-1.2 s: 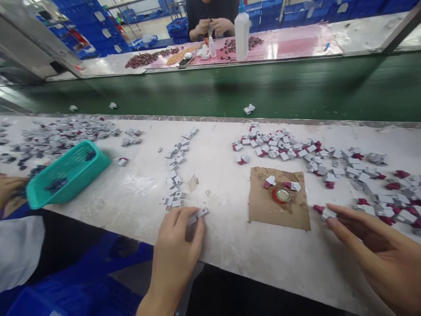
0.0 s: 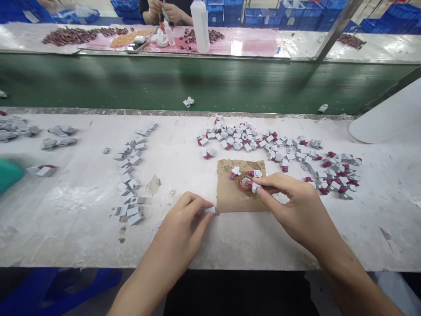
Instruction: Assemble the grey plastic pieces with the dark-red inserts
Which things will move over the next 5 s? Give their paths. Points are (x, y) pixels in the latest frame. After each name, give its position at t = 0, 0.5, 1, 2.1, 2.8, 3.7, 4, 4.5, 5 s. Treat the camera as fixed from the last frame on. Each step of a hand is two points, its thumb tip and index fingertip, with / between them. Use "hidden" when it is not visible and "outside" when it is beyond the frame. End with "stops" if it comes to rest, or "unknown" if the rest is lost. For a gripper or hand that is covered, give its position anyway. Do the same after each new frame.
grey plastic piece: (210, 211) (228, 191) (248, 185) (257, 104) (209, 97) stops
grey piece with dark-red insert: (253, 186) (261, 182) (258, 187) (274, 104) (212, 95) stops
grey plastic piece: hidden (161, 223) (161, 223) hidden (152, 232) (204, 192) (205, 193) (244, 157) (263, 163)
grey piece with dark-red insert: hidden hidden hidden hidden (286, 205) (252, 182) (250, 179) (262, 163) (271, 166)
left hand: (209, 211)/(214, 212) (235, 196)/(231, 190) (258, 189)/(255, 185) (262, 94)/(254, 93) (158, 236)/(155, 221) (204, 198)/(208, 188) (207, 197)/(208, 192) (251, 164)/(250, 160) (265, 171)/(266, 167)
right hand: (258, 186)/(249, 183) (263, 183)/(258, 176) (264, 189)/(257, 182) (270, 91)/(272, 92) (296, 213)/(287, 208) (260, 186)/(248, 182) (258, 183)/(247, 180) (264, 162)/(262, 158) (270, 170)/(266, 161)

